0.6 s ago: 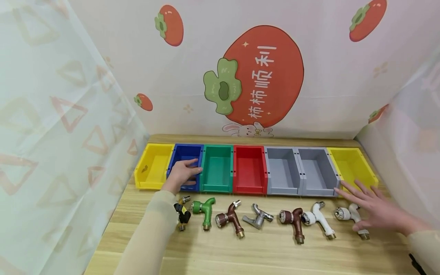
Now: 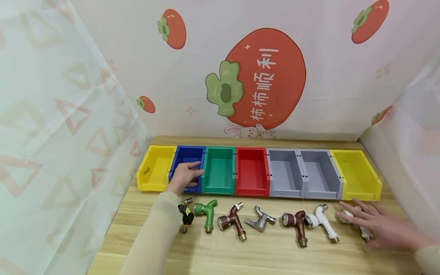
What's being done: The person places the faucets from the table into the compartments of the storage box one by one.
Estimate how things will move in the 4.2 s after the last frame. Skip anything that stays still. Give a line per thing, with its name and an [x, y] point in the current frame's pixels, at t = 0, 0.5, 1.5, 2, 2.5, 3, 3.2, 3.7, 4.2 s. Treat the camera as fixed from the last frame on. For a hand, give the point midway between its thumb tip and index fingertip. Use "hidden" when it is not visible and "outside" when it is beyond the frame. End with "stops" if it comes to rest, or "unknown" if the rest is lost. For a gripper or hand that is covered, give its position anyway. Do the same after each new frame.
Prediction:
cream faucet: [356, 218] [355, 217] [355, 203] [359, 182] [363, 175] [358, 172] [358, 171] [357, 171] [354, 175]
right hand: [348, 233] [353, 232] [349, 216] [353, 192] [358, 185] [351, 182] stops

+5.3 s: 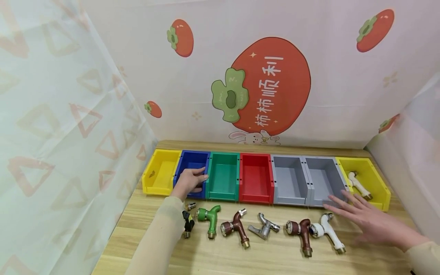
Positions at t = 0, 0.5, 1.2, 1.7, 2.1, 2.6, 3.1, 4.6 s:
white faucet: [327, 229] [327, 229] [327, 229] [326, 226] [328, 213] [331, 193] [333, 186] [329, 181]
right hand: [338, 228] [331, 242] [323, 244] [325, 237] [328, 225] [325, 208] [330, 198] [324, 193]

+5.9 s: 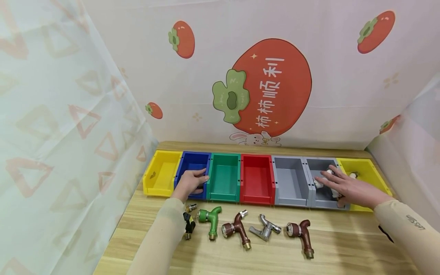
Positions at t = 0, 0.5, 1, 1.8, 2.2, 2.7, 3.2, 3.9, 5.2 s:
brown faucet with plain spout: [302, 234] [302, 234] [302, 234] [302, 234] [302, 234] [302, 234] [303, 234] [301, 234] [296, 203]
right hand: [325, 193] [326, 195] [324, 195] [318, 203] [307, 223] [302, 245] [298, 248] [293, 244] [295, 209]

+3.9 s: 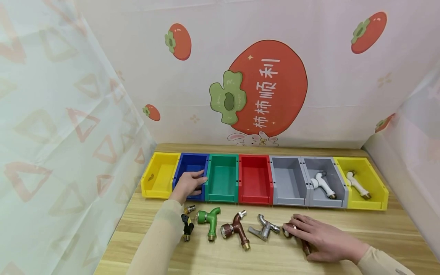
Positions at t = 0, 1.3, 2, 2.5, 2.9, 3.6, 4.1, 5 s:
brown faucet with plain spout: [300, 233] [294, 202] [293, 184] [290, 180] stops
right hand: [292, 243] [293, 208] [291, 197] [287, 191] [284, 188] [283, 187] [283, 189] [276, 202]

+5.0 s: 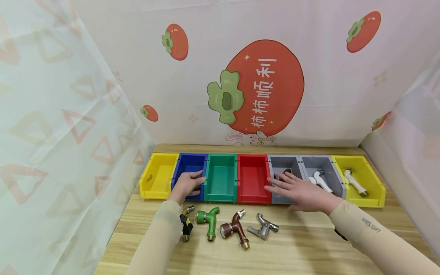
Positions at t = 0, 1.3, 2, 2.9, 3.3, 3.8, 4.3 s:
silver faucet: [263, 227] [263, 228] [259, 226] [257, 197] [256, 188] [256, 184] [255, 183]
right hand: [275, 201] [262, 231] [260, 225] [261, 198] [257, 195] [255, 191] [252, 190]

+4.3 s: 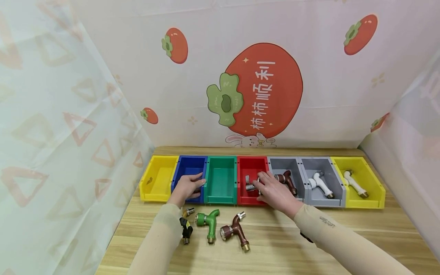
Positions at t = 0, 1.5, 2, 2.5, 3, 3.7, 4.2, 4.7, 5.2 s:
brown faucet with silver nozzle: [235, 229] [235, 229] [235, 229] [235, 229] [237, 229] [240, 231] [240, 231] [238, 225] [234, 216]
right hand: [252, 192] [270, 173] [269, 176] [268, 179] stops

